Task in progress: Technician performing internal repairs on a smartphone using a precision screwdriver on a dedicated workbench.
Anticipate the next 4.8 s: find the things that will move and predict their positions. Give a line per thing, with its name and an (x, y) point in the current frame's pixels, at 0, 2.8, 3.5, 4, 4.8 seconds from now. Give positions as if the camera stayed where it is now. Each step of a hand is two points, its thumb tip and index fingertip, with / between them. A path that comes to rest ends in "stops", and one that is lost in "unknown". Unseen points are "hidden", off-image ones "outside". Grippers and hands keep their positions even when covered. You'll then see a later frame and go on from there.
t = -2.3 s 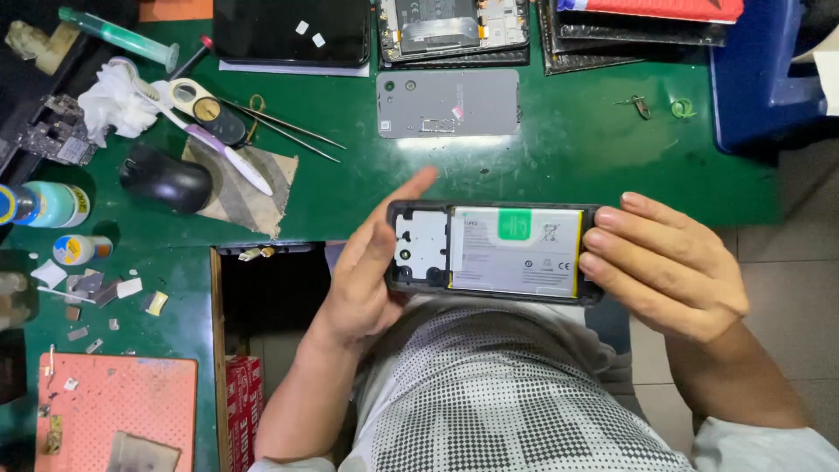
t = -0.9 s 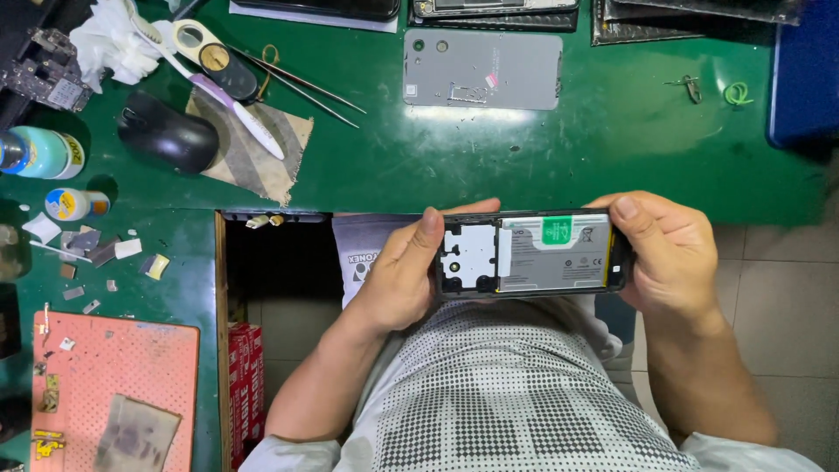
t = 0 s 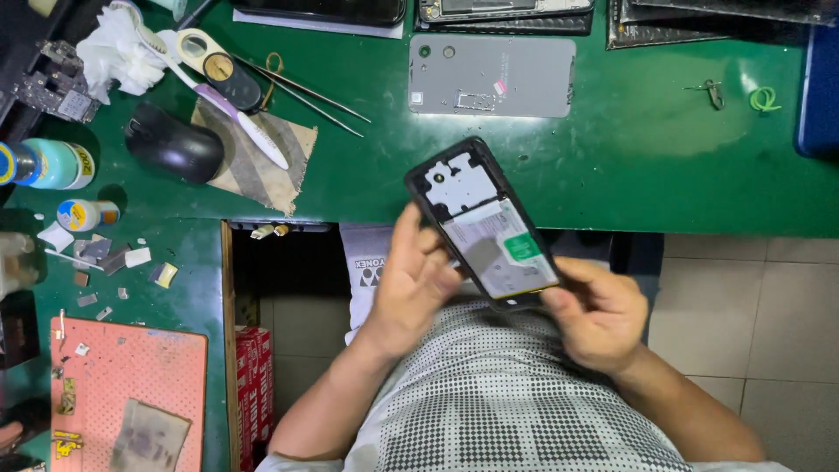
opened smartphone with exposed battery: (482, 224) (509, 180) stops
precision screwdriver with red cap: (195, 13) (478, 43) (731, 136) (722, 140) (765, 175)
left hand: (454, 270)/(429, 194) (468, 51)/(489, 45) (557, 123)/(544, 137) (552, 98)/(551, 93) (603, 139)/(610, 155)
right hand: (549, 289)/(548, 264) (616, 202)/(647, 159) (749, 134)/(809, 75) (730, 141)/(802, 89) (754, 177)/outside

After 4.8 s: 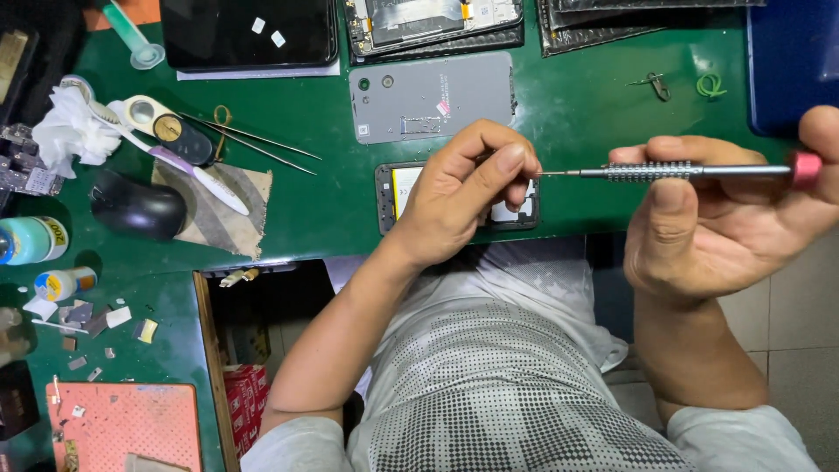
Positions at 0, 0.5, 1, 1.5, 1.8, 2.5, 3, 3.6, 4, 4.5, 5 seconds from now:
precision screwdriver with red cap: (679, 172) (697, 175) (698, 169) (692, 149) (703, 166) (695, 164) (695, 162) (585, 139) (568, 145) (604, 141) (639, 136)
left hand: (515, 155)/(527, 169) (533, 167)/(549, 183) (537, 171)/(551, 195) (539, 167)/(548, 189) (528, 158)/(546, 179) (532, 161)/(548, 177) (543, 160)/(558, 171) (505, 178)/(543, 149) (503, 177)/(537, 152) (511, 170)/(530, 146) (526, 136)/(520, 160)
right hand: (674, 173)/(810, 128) (689, 182)/outside (694, 178)/(814, 139) (680, 152)/(825, 85) (702, 169)/(831, 141) (687, 169)/(826, 140) (678, 155)/(826, 115) (568, 141)/(613, 96) (554, 149)/(588, 106) (595, 147)/(662, 98) (636, 140)/(726, 103)

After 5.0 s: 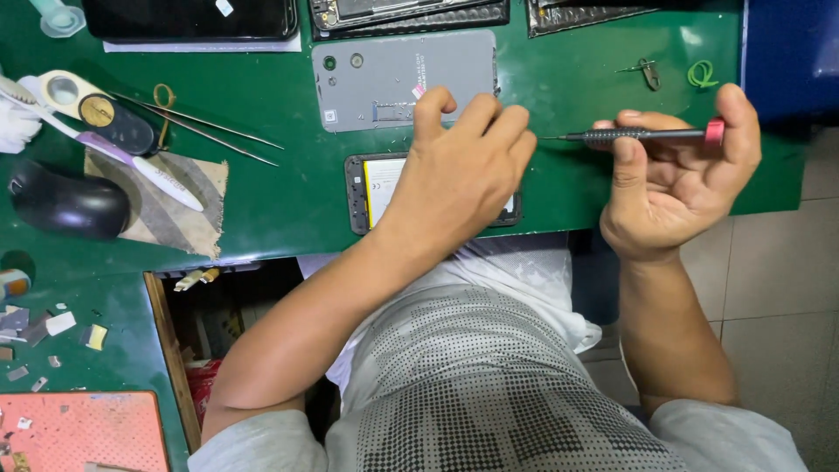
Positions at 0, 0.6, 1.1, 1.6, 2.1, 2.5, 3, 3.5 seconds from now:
precision screwdriver with red cap: (633, 135) (655, 204) (656, 238) (646, 236) (591, 204) (572, 204) (559, 204) (540, 197)
left hand: (513, 133)/(506, 159) (492, 202)/(497, 196) (500, 210)/(510, 214) (509, 215)/(518, 217) (490, 224)/(525, 195) (486, 220)/(523, 191) (473, 215)/(510, 183) (428, 254)/(395, 163)
right hand: (629, 139)/(729, 104) (650, 211)/(782, 169) (643, 242)/(795, 225) (629, 238)/(774, 223) (576, 207)/(646, 179) (559, 206)/(612, 184) (541, 205)/(588, 175) (538, 209)/(571, 153)

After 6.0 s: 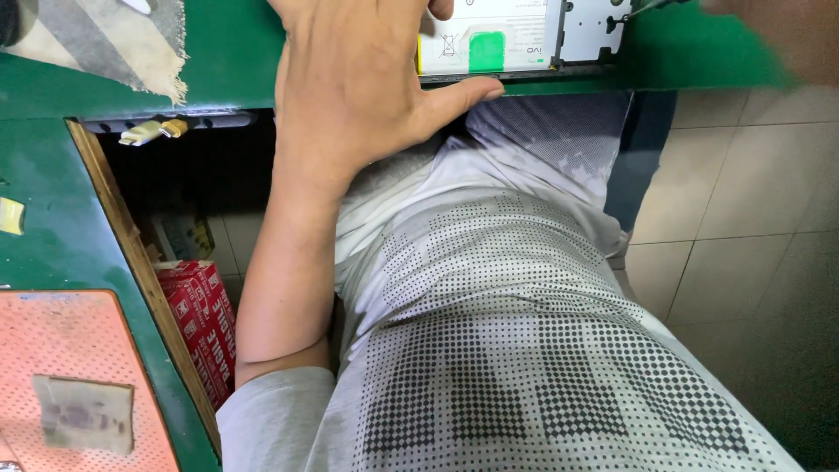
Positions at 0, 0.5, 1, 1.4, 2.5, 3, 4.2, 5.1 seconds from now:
opened smartphone with exposed battery: (496, 24) (496, 24) (496, 24) (506, 3) outside (518, 6) stops
precision screwdriver with red cap: hidden hidden outside (655, 78) (663, 84) (726, 43) outside (821, 20)
left hand: (496, 85)/(426, 19) (494, 83)/(419, 28) (507, 94)/(430, 10) (438, 60)/outside (426, 60)/outside outside outside outside

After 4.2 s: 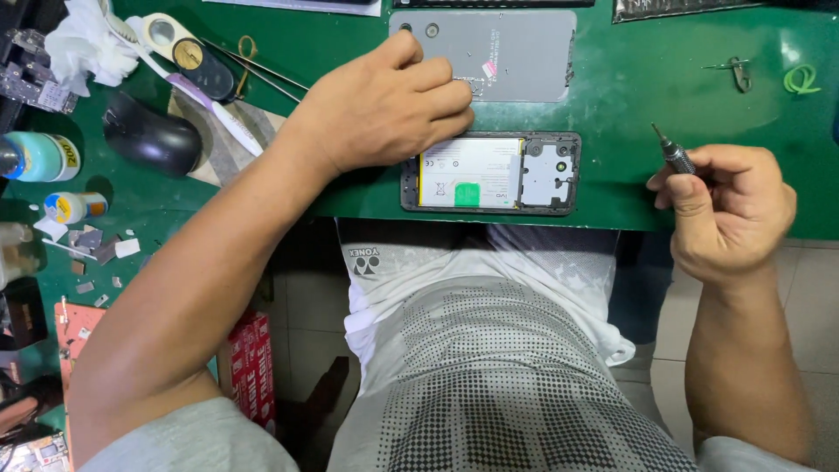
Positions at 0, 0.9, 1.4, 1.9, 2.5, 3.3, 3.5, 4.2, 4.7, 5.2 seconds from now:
precision screwdriver with red cap: (682, 163) (653, 211) (652, 209) (632, 199) (638, 205) (576, 213) (568, 215) (563, 203) (554, 203) (540, 201)
left hand: (453, 102)/(448, 108) (507, 174)/(515, 170) (496, 164)/(520, 161) (506, 168)/(532, 168) (520, 196)/(535, 186) (501, 226)/(528, 198) (499, 224)/(528, 198) (489, 223)/(523, 179) (508, 222)/(517, 171) (513, 218)/(518, 167)
right hand: (679, 171)/(694, 163) (659, 216)/(676, 202) (663, 218)/(679, 200) (644, 204)/(656, 194) (648, 212)/(655, 191) (554, 203)/(550, 206) (554, 205)/(548, 208) (578, 218)/(519, 193) (548, 214)/(614, 218) (584, 199)/(566, 213)

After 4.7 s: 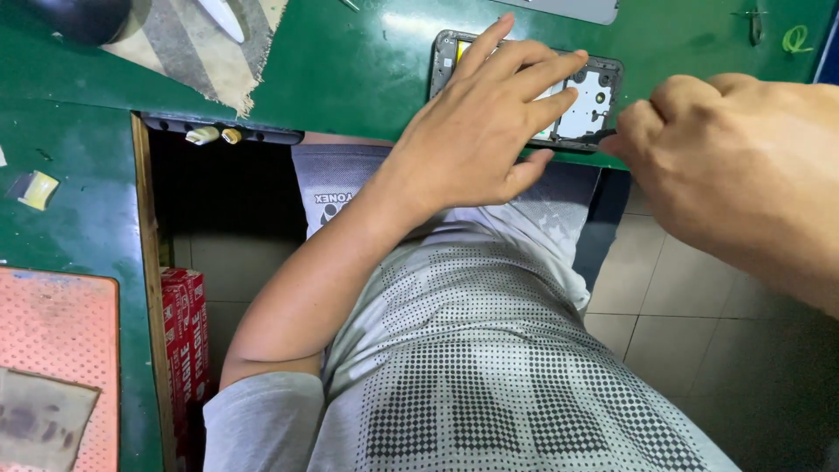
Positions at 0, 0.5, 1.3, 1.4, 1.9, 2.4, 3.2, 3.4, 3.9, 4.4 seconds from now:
precision screwdriver with red cap: (607, 135) (599, 130) (599, 132) (597, 130) (604, 131) (613, 130) (713, 96) (732, 103) (750, 75) (736, 69)
left hand: (548, 157)/(569, 97) (551, 153)/(571, 93) (556, 150)/(580, 91) (558, 148)/(575, 93) (557, 150)/(580, 88) (560, 154)/(585, 95) outside/(511, 7) outside (664, 16)/(656, 34) (659, 16)/(648, 37)
right hand: (599, 147)/(672, 152) (654, 127)/(629, 143) (595, 137)/(664, 138) (657, 121)/(659, 121) (624, 131)/(664, 132) (617, 142)/(670, 138) (710, 96)/(712, 93) (737, 104)/(729, 101) (735, 79)/(771, 62) (732, 74)/(755, 60)

